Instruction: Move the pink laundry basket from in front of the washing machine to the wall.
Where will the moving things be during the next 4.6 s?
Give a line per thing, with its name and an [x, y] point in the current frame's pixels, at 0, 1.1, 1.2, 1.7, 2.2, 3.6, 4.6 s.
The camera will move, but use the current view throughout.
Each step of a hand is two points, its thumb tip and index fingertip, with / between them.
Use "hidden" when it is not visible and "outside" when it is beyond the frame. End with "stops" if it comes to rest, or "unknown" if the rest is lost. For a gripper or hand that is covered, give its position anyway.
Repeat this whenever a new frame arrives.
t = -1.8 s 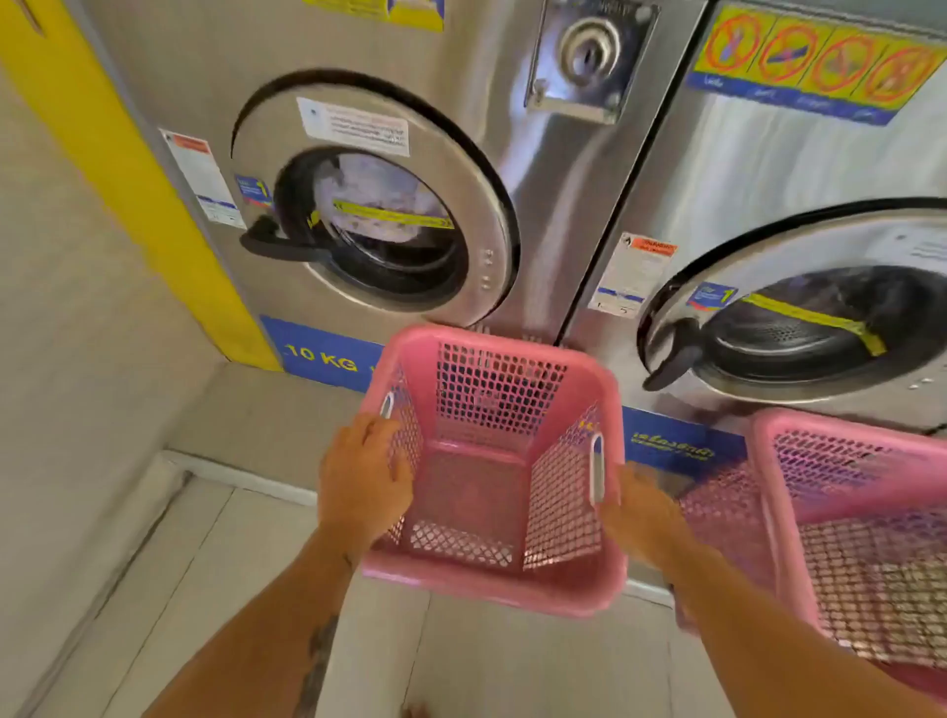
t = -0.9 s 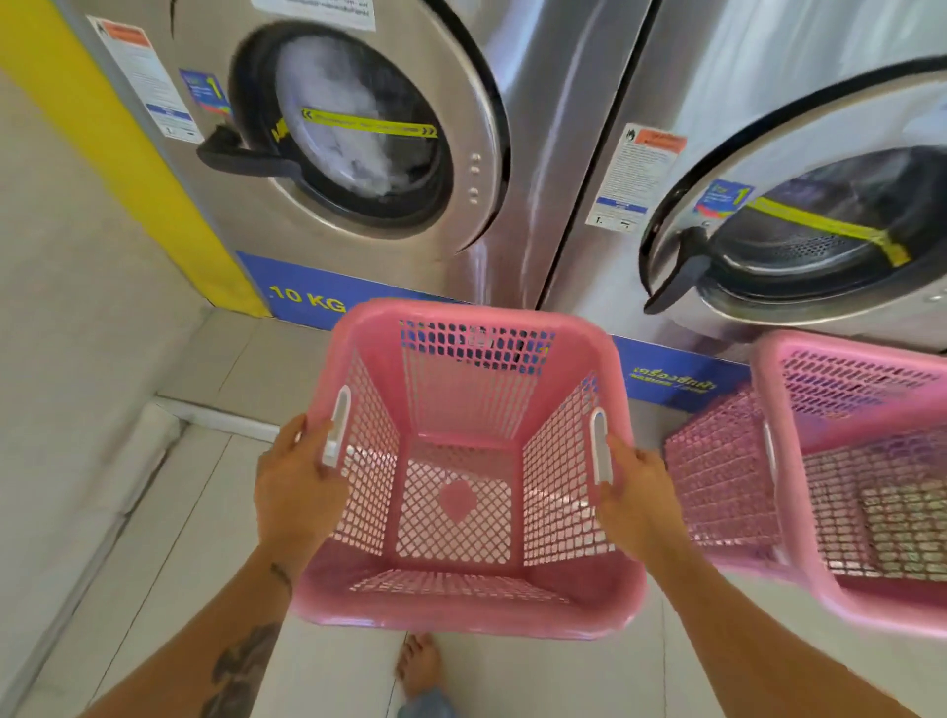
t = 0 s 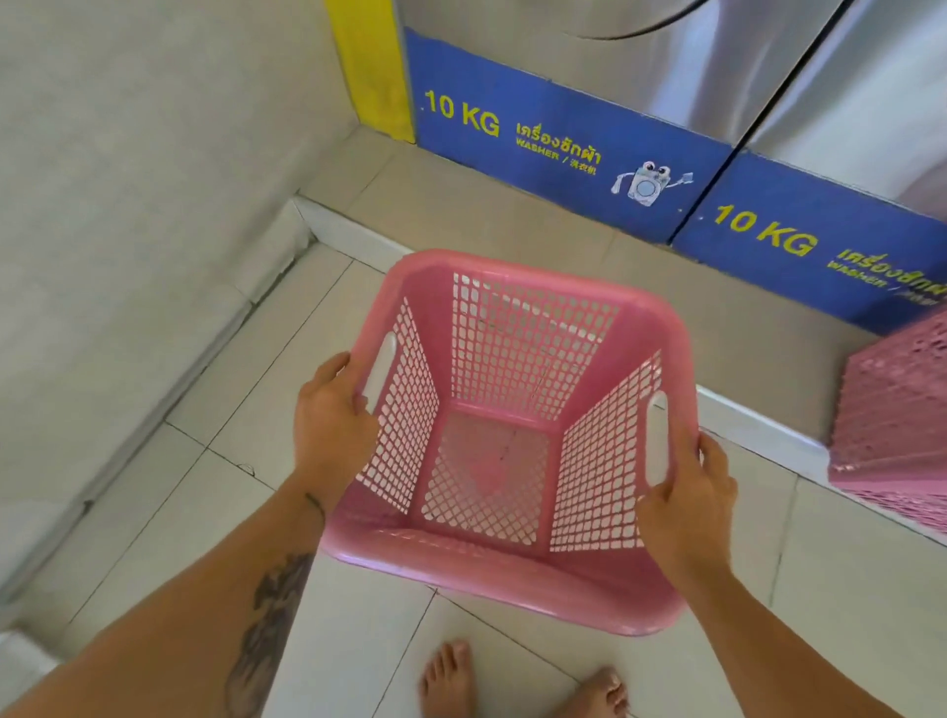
pink laundry basket: [506, 444] [427, 383] stops
pink laundry basket: [895, 422] [895, 422] [895, 422] [895, 422] outside [785, 584] outside
left hand: [357, 396]/[365, 352] [443, 397]/[476, 360] [531, 395]/[569, 357] outside outside [668, 546]/[685, 482] [927, 634]/[937, 571]
right hand: [659, 484]/[673, 420] [732, 504]/[739, 423] [835, 514]/[838, 428] outside outside outside outside

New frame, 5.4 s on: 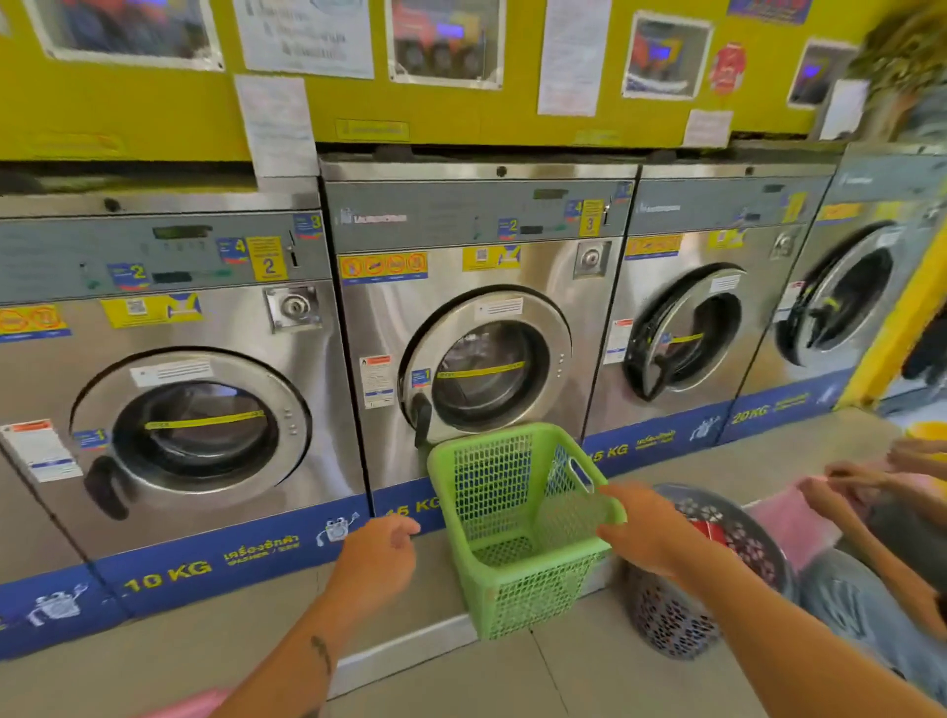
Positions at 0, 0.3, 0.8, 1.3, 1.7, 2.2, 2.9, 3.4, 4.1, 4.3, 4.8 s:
green laundry basket: [521, 526] [521, 526] [521, 526] [521, 528] [516, 550] [457, 679] outside outside stops
left hand: [402, 541]/[423, 528] [471, 477]/[473, 465] [484, 467]/[474, 454] [466, 522]/[456, 502] [444, 559]/[437, 531] [336, 717]/[339, 663] outside outside outside unknown
right hand: [600, 528]/[599, 488] [633, 472]/[635, 446] [616, 452]/[614, 435] [583, 472]/[580, 455] [576, 492]/[569, 473] [532, 610]/[521, 575] [533, 717]/[517, 667] [520, 716]/[498, 666] outside outside outside

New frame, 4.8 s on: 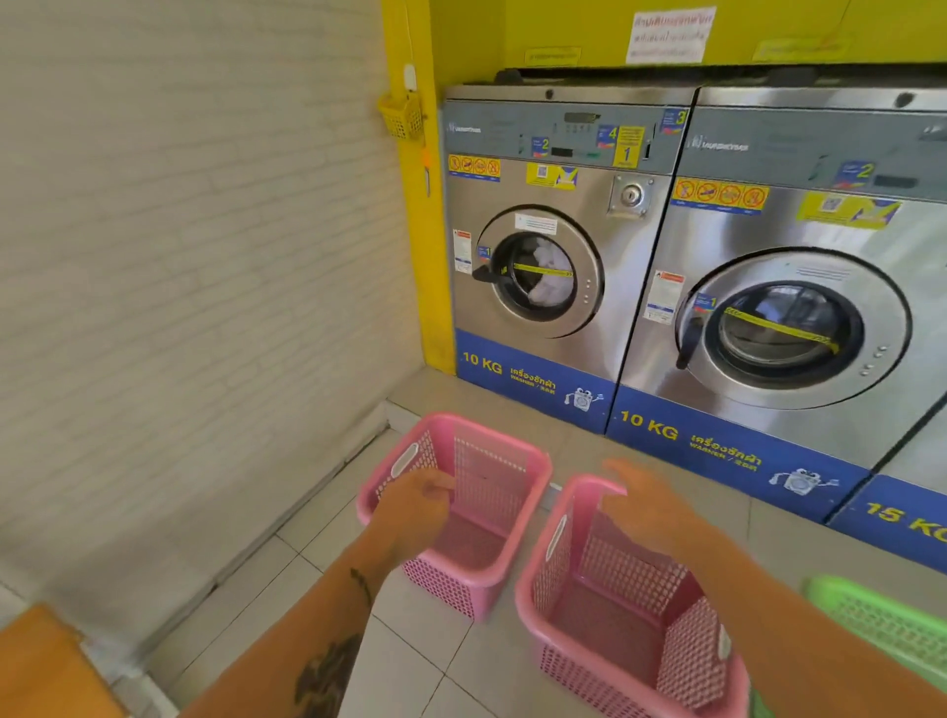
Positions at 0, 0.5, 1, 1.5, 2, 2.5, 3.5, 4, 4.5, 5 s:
pink laundry basket: [459, 506] [459, 506] [461, 512] [462, 524] [435, 489] [378, 486] hidden hidden hidden hidden
left hand: [440, 493]/[462, 479] [424, 431]/[437, 413] [409, 443]/[410, 425] [401, 455]/[410, 436] [361, 420]/[362, 404] [252, 479]/[245, 452] unknown
right hand: [615, 499]/[616, 478] [548, 460]/[543, 458] [499, 481]/[513, 463] [504, 493]/[520, 474] [498, 443]/[498, 418] [460, 415]/[445, 391] unknown

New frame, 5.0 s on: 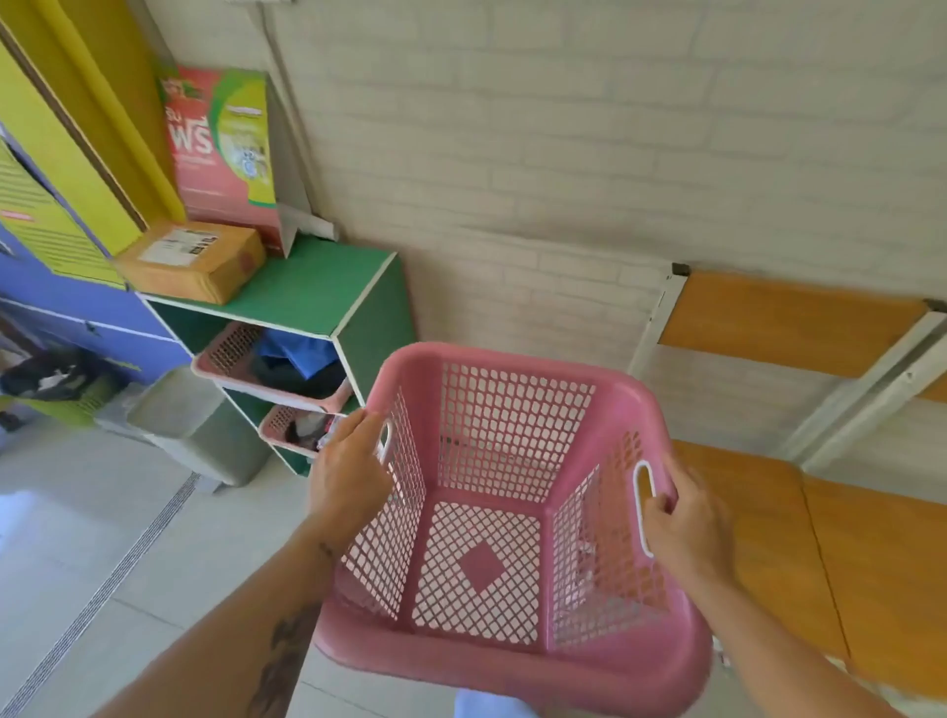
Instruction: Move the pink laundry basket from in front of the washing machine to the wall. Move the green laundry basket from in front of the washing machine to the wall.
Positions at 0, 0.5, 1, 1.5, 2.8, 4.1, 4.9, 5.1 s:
pink laundry basket: [506, 530] [490, 471] [483, 474] [486, 502] stops
left hand: [369, 465]/[394, 417] [423, 430]/[424, 390] [428, 446]/[428, 411] [442, 400]/[460, 392] unknown
right hand: [661, 498]/[663, 444] [573, 467]/[587, 434] [546, 475]/[557, 446] [567, 451]/[589, 437] unknown

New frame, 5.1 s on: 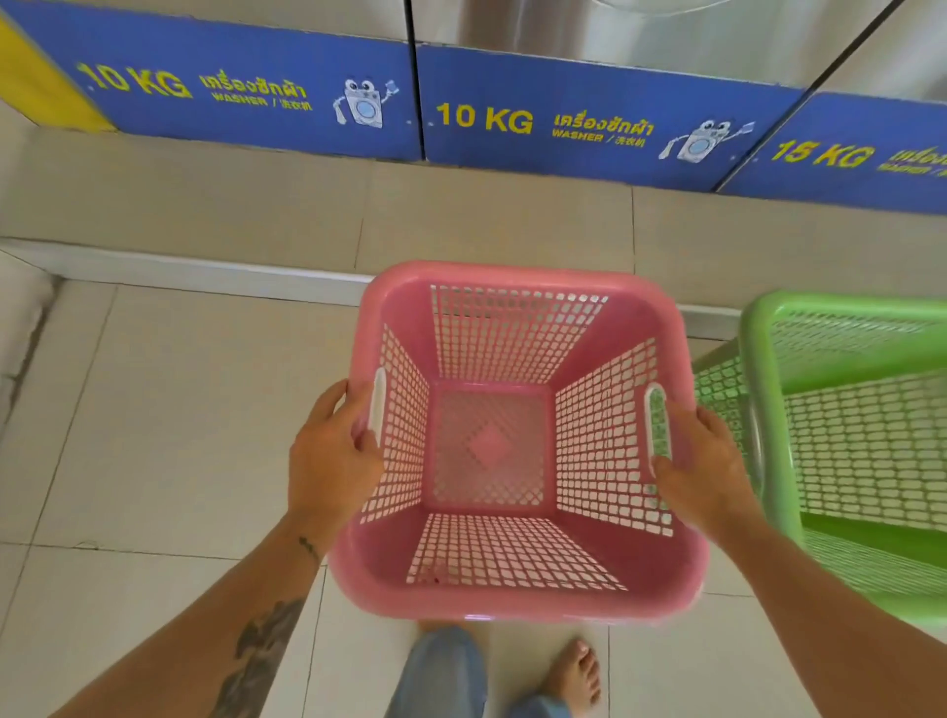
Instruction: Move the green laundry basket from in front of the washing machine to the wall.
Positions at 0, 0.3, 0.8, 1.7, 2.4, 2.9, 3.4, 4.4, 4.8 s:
pink laundry basket: [512, 444] [500, 477] outside hidden hidden hidden hidden hidden hidden
left hand: [371, 429]/[362, 378] [276, 487]/[248, 427] unknown
right hand: [660, 462]/[666, 387] [744, 457]/[714, 355] unknown

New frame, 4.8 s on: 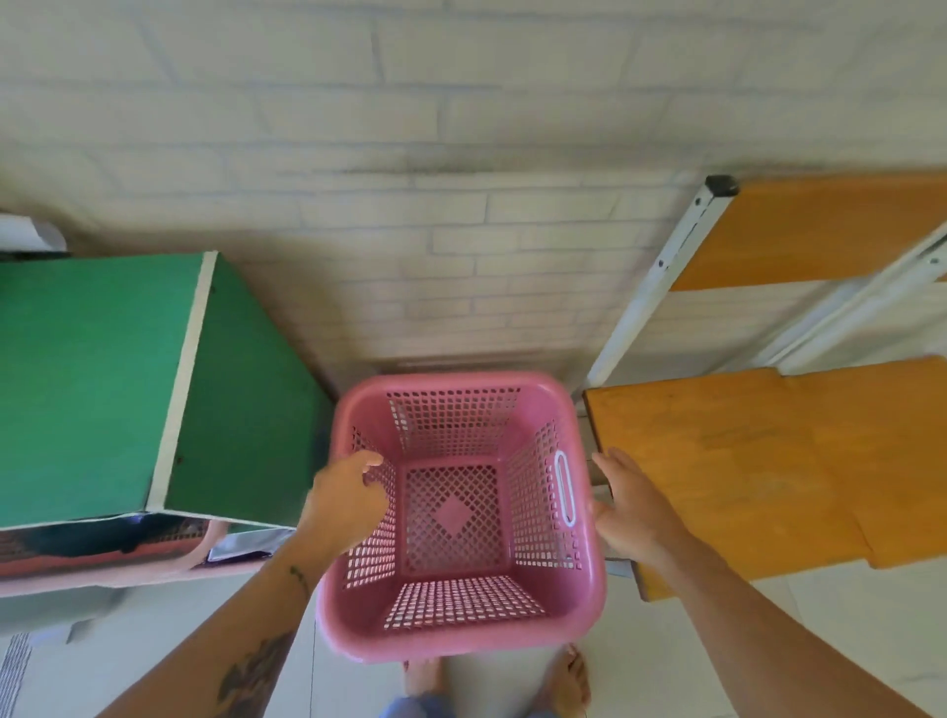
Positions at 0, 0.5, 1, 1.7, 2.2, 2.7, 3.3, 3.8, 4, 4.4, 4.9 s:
left hand: [373, 485]/[387, 453] [892, 433]/[902, 406] outside unknown
right hand: [594, 498]/[591, 449] outside unknown

